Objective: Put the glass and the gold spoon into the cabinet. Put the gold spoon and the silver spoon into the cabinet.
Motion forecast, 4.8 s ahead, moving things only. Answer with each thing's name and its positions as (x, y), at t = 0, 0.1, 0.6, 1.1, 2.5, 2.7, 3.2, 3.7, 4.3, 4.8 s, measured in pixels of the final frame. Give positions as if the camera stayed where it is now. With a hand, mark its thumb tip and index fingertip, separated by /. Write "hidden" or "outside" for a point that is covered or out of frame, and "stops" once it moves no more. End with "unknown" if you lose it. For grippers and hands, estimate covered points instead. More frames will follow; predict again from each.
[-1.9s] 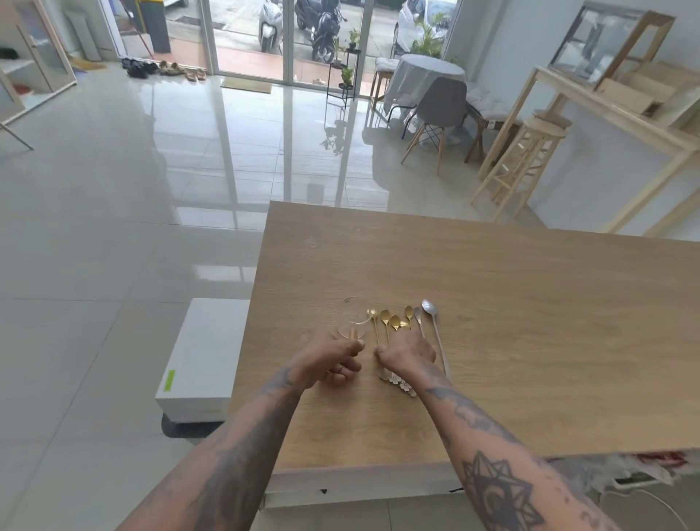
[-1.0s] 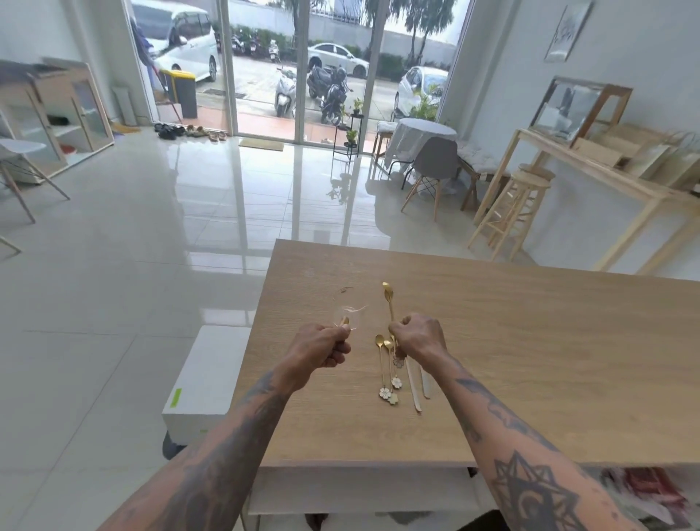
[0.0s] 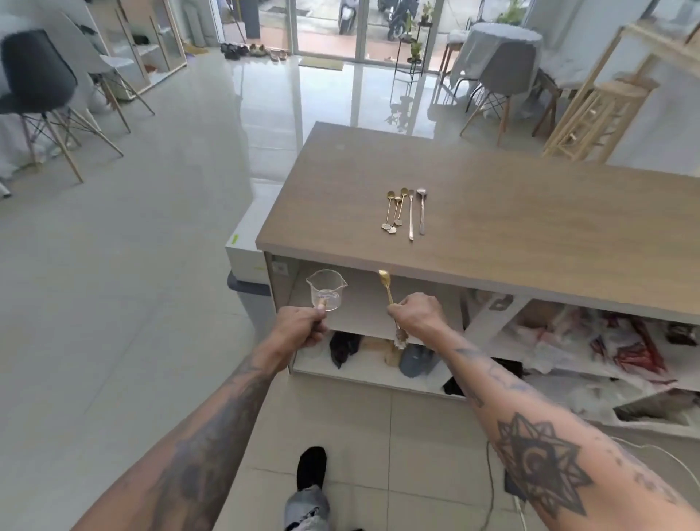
small glass cup with wooden handle: (326, 290) (321, 303) (311, 306) (311, 281) hidden (316, 281) stops
gold flower-handled spoon bunch: (392, 304) (386, 316) (350, 323) (334, 292) (342, 292) stops
gold flower-handled spoon: (388, 210) (388, 210) (388, 210) (388, 210) (388, 210) (388, 210) (388, 210) (381, 218) (359, 202) (390, 176)
pair of long silver spoons: (417, 214) (417, 214) (417, 214) (417, 214) (417, 214) (417, 214) (417, 214) (419, 215) (448, 203) (478, 152)
left hand: (326, 310)/(328, 320) (322, 320)/(325, 331) (310, 318)/(311, 326) (313, 287)/(313, 296) (327, 254)/(327, 267) (356, 214)/(357, 221) (383, 195)/(383, 202) (384, 203)/(380, 208) (363, 194)/(360, 199) (396, 164)/(392, 173)
right hand: (393, 305)/(395, 324) (389, 318)/(389, 335) (356, 327)/(359, 330) (339, 296)/(338, 299) (507, 233)/(507, 247) (478, 213)/(482, 222) (415, 198)/(425, 209) (423, 204)/(424, 206) (447, 203)/(449, 204) (475, 154)/(470, 162)

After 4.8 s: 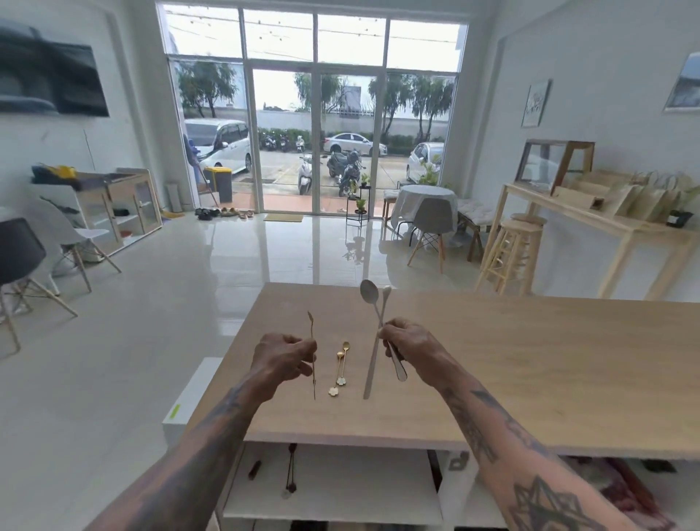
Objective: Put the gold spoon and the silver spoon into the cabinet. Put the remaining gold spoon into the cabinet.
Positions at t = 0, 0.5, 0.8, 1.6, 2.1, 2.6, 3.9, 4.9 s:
gold flower-handled spoon: (313, 354) (268, 501) outside (301, 475) (298, 471) (299, 464) stops
pair of long silver spoons: (382, 332) (335, 465) (322, 529) (315, 472) (313, 477) stops
gold flower-handled spoon: (337, 373) (337, 373) (337, 373) (337, 373) (337, 373) (337, 373) (331, 372) (337, 288)
gold flower-handled spoon: (343, 363) (343, 363) (343, 363) (343, 363) (343, 363) (343, 363) (348, 360) (382, 276)
left hand: (314, 347)/(312, 354) (271, 489)/(272, 498) outside (301, 470)/(298, 473) (303, 472)/(293, 473) (275, 530)/outside (332, 367)/(330, 367) (341, 279)/(337, 288)
right hand: (381, 332)/(378, 340) (339, 463)/(337, 474) (327, 529)/outside (321, 477)/(319, 479) (326, 469)/(329, 484) (381, 482)/(380, 487) (347, 366)/(352, 371) (384, 295)/(388, 307)

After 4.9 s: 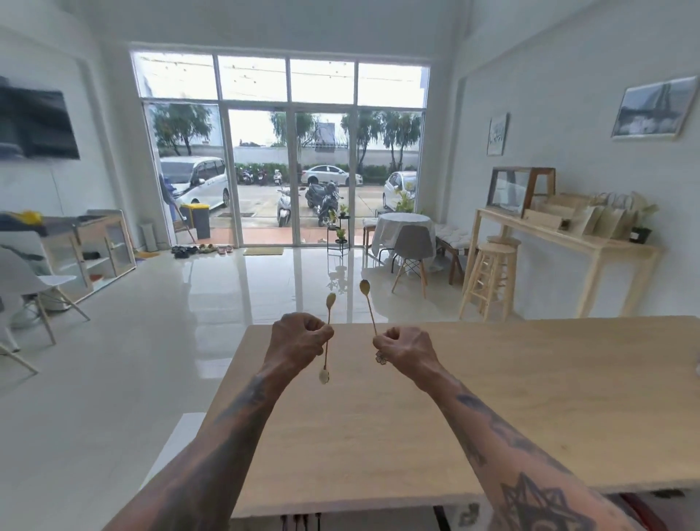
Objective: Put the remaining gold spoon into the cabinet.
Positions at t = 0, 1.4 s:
gold flower-handled spoon: (327, 338) outside
gold flower-handled spoon: (373, 322) outside
left hand: (331, 328)/(327, 339) outside
right hand: (377, 343)/(382, 357) outside

